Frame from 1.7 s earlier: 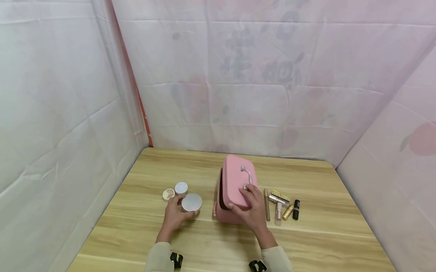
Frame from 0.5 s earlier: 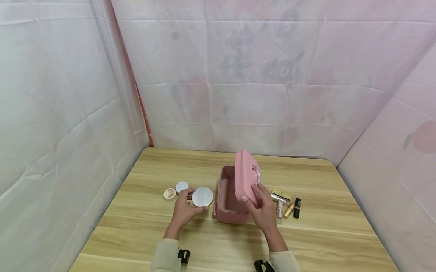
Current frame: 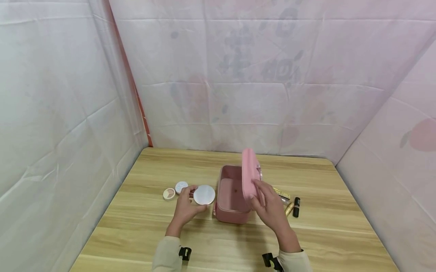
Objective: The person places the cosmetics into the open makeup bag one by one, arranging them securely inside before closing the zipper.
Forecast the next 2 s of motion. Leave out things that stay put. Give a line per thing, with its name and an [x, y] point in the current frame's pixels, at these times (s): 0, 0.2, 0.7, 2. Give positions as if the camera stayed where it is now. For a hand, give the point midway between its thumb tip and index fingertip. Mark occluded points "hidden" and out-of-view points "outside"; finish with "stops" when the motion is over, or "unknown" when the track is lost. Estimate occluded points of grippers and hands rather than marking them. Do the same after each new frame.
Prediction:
pink makeup case lid with silver handle: [251, 176] [253, 176] [259, 176] [267, 179]
large round silver-white compact: [204, 195] [206, 194] [209, 194] [222, 184]
left hand: [206, 199] [208, 198] [211, 197] [225, 186]
right hand: [257, 190] [258, 191] [266, 194] [284, 195]

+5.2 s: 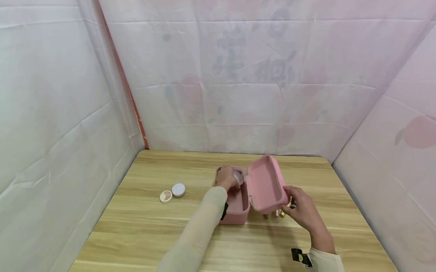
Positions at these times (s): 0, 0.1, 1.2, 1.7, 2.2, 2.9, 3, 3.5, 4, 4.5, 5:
large round silver-white compact: [236, 178] [234, 187] stops
left hand: [240, 181] [240, 182] [242, 183] [233, 187] [228, 188] [218, 191] [215, 193] [205, 196] [200, 195] [196, 194] [190, 192]

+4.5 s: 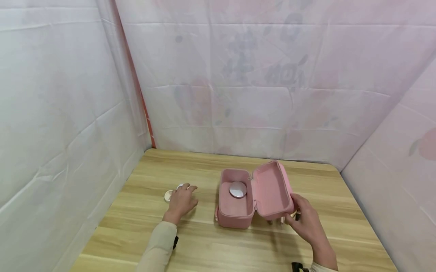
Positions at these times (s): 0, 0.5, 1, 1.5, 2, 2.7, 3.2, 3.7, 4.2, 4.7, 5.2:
small white-lidded jar: [181, 187] [181, 187] [183, 190] [182, 190] [182, 190] [181, 187] [188, 188] [197, 186] [204, 185] [211, 181] [219, 180]
left hand: [200, 196] [195, 193] [189, 191] [188, 191] [188, 192] [187, 190] [193, 191] [202, 188] [209, 187] [218, 183] [225, 181]

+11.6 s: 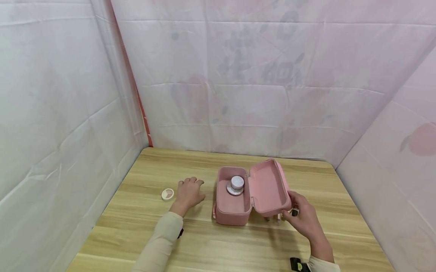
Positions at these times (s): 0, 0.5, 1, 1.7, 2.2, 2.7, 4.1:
left hand: [207, 191] [198, 193] [190, 196] [177, 194] [172, 194] [172, 196] [175, 197]

